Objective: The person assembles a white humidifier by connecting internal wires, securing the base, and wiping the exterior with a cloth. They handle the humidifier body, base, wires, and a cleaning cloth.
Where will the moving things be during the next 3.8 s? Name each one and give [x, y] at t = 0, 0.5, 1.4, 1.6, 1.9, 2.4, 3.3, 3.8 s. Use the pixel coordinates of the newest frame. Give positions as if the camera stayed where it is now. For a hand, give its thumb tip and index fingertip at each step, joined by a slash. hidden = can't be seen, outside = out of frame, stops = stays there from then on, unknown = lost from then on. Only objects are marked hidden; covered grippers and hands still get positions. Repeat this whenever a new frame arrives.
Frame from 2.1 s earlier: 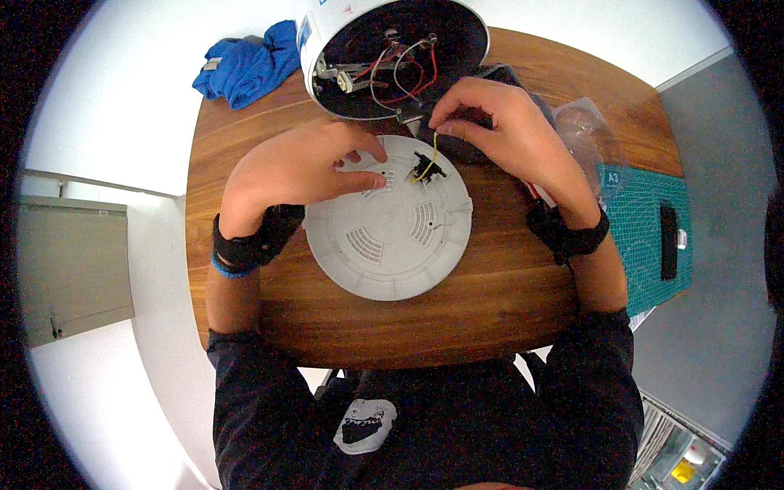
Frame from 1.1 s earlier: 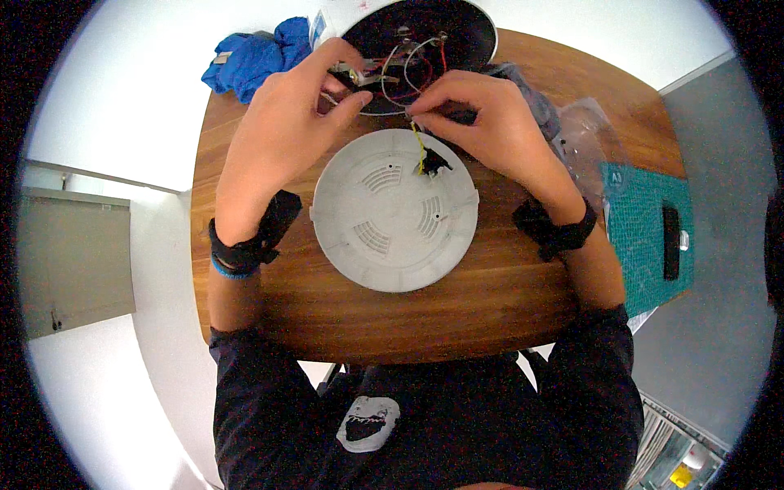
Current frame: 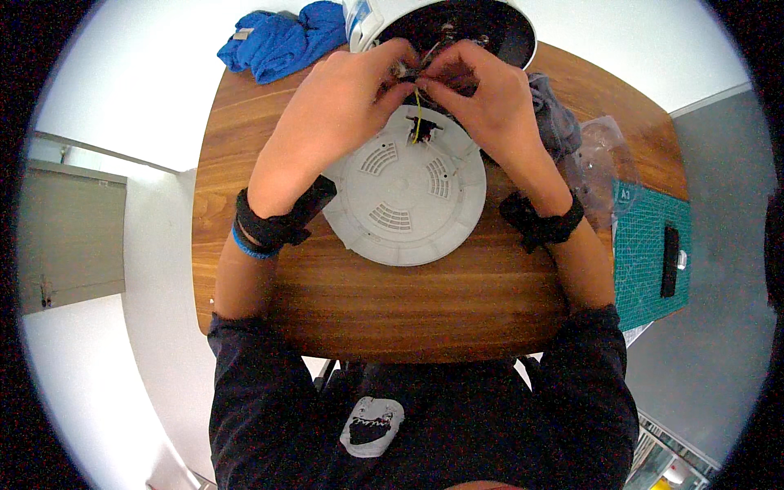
screwdriver with red, white and black handle: hidden hidden hidden hidden hidden hidden [540, 184] [587, 194]
right hand: [425, 85]/[434, 70] [424, 82]/[435, 69] [426, 82]/[435, 69] [425, 78]/[435, 63] [428, 80]/[430, 68] [427, 81]/[427, 68] [542, 193]/[553, 179] [591, 211]/[602, 187]

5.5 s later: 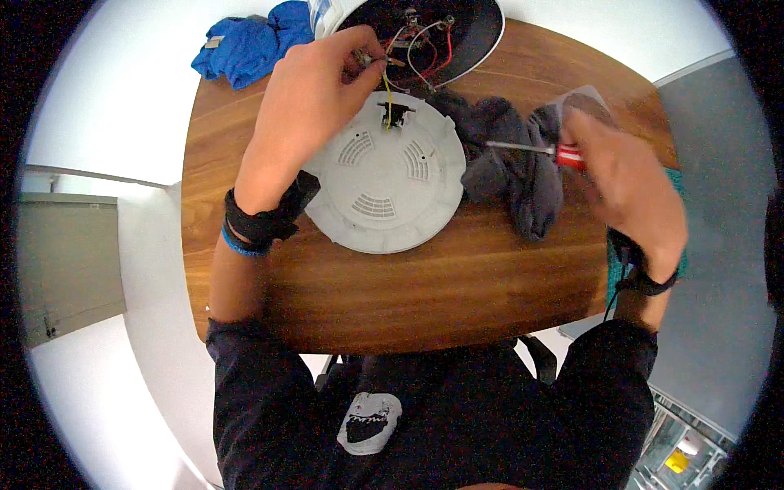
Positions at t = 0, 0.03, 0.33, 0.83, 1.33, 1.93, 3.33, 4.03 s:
screwdriver with red, white and black handle: [566, 156] [552, 157] [511, 165] [498, 134] [514, 149] [518, 88] [451, 119] [439, 119]
right hand: [578, 161]/[566, 132] [562, 165]/[551, 136] [511, 174]/[510, 149] [501, 157]/[491, 108] [492, 171]/[500, 153] [511, 102]/[491, 96] [439, 133]/[416, 68] [428, 130]/[405, 77]

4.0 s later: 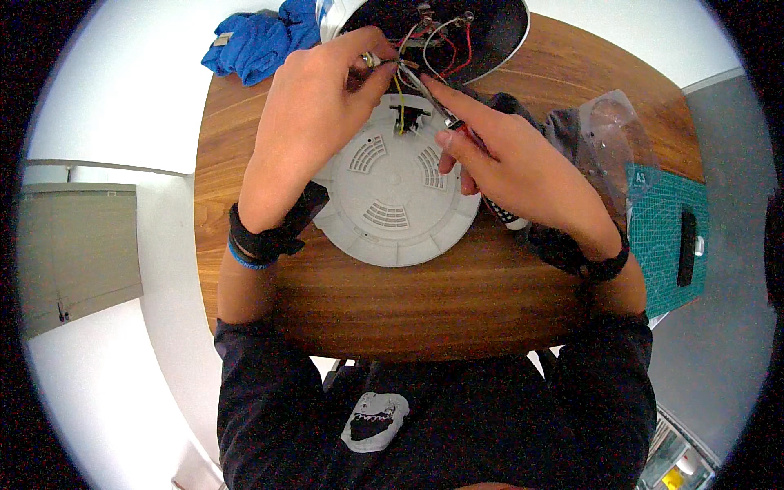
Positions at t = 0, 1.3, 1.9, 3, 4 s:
screwdriver with red, white and black handle: [458, 126] [460, 124] [480, 162] [477, 167] [472, 149]
right hand: [446, 139]/[422, 79] [442, 133]/[421, 72] [444, 123]/[444, 104] [438, 119]/[432, 108] [445, 102]/[434, 114]

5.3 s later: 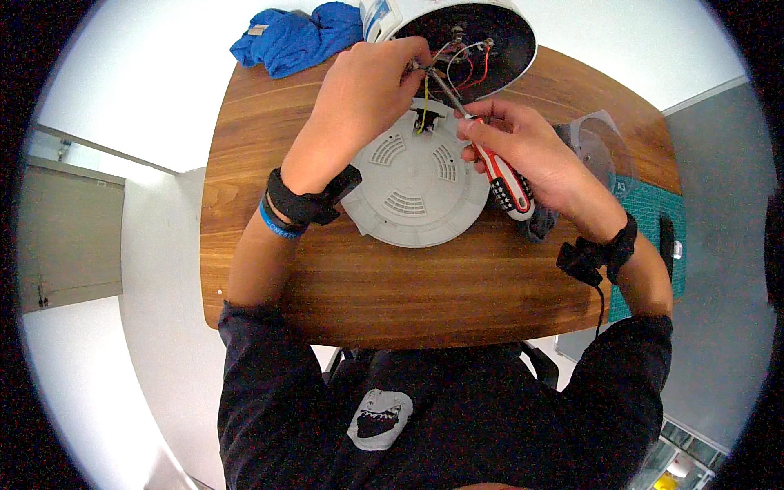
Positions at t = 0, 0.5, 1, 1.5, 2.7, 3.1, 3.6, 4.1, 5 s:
white appliance body with flower print: [450, 43] [450, 43] [450, 43] [450, 43] [450, 43] [450, 43] [450, 43] outside outside
round white vented base cover: [415, 173] [415, 173] [415, 173] [415, 173] [421, 179] [427, 161] [459, 75] [457, 67] [451, 70]
screwdriver with red, white and black handle: [489, 159] [491, 135] [569, 131] [540, 100] [548, 97] stops
dark gray cloth: [537, 217] [537, 217] [537, 217] [537, 217] [568, 170] [602, 170] stops
left hand: [422, 68]/[422, 58] [421, 69]/[420, 60] [415, 83]/[423, 58] [362, 237]/[395, 200] [344, 232]/[370, 222] [364, 206]/[392, 180] [415, 99]/[408, 25] [424, 64]/outside [404, 71]/outside
right hand: [461, 122]/[456, 125] [472, 136]/[468, 131] [558, 109]/[547, 104] [539, 129]/[525, 125] [571, 188]/[564, 173] [499, 170]/[479, 121] [511, 98]/[522, 70] [505, 65]/[530, 53] [505, 78]/[528, 64]

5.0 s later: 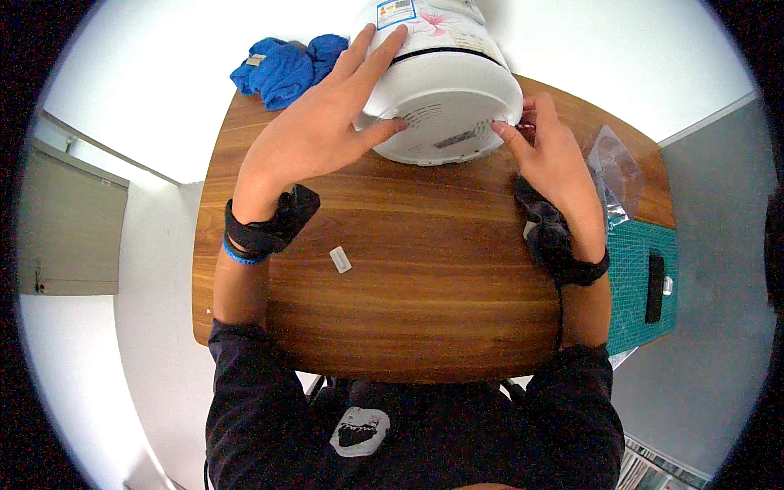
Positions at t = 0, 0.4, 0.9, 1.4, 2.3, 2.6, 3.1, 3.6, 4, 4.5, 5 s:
white appliance body with flower print: [435, 37] [432, 36] [427, 30] [423, 25] [423, 29] [424, 31] [430, 48] [403, 52] [364, 37] stops
round white vented base cover: [443, 115] [440, 117] [438, 110] [436, 109] [438, 112] [441, 110] [437, 107] [413, 106] [387, 112] [374, 126] [369, 126]
left hand: [394, 120]/[401, 32] [393, 120]/[395, 32] [388, 128]/[379, 30] [385, 127]/[359, 28] [388, 127]/[364, 27] [390, 128]/[366, 28] [397, 121]/[365, 28] [358, 137]/[318, 77] [328, 151]/[289, 103] [360, 147]/[344, 34] [337, 82]/[319, 30]
right hand: [495, 124]/[519, 108] [486, 121]/[516, 104] [469, 124]/[505, 75] [494, 114]/[508, 77] [498, 115]/[509, 89] [499, 112]/[518, 88] [478, 109]/[511, 69] [467, 110]/[493, 71] [441, 105]/[460, 67] [422, 112]/[433, 68] [405, 119]/[421, 65]

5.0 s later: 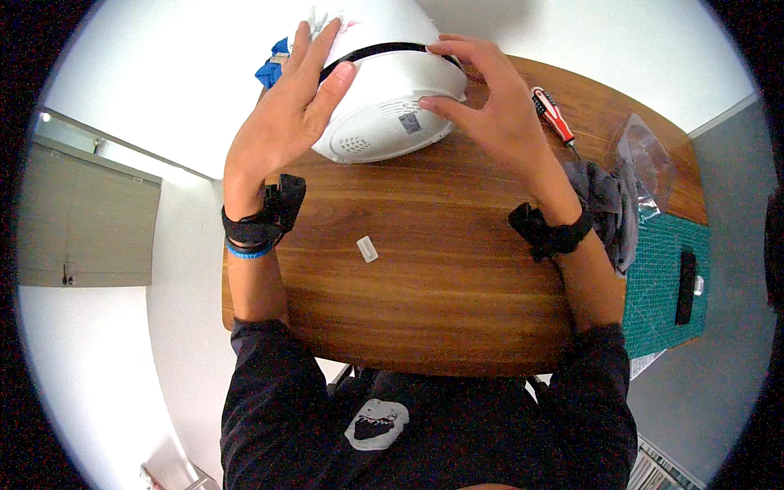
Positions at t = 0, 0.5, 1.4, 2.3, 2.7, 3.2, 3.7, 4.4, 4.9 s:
white appliance body with flower print: [371, 27] [369, 27] [377, 30] [384, 40] [422, 95] [448, 105] [451, 110] [442, 113] [452, 96]
round white vented base cover: [390, 114] [385, 111] [380, 113] [385, 122] [413, 179] [431, 193] hidden hidden hidden
left hand: [352, 71]/[333, 24] [373, 80]/[337, 23] [370, 100]/[335, 25] [343, 97]/[315, 36] [384, 189]/[324, 53] [383, 186]/[358, 96] [335, 114]/[318, 62] [336, 81]/[374, 32] [354, 100]/[362, 57]
right hand: [423, 105]/[436, 51] [415, 90]/[438, 43] [424, 111]/[446, 32] [456, 77]/[463, 73] [482, 152]/[502, 83] [492, 168]/[518, 81] [521, 150]/[553, 60] [507, 129]/[516, 48] [529, 106]/[517, 43]

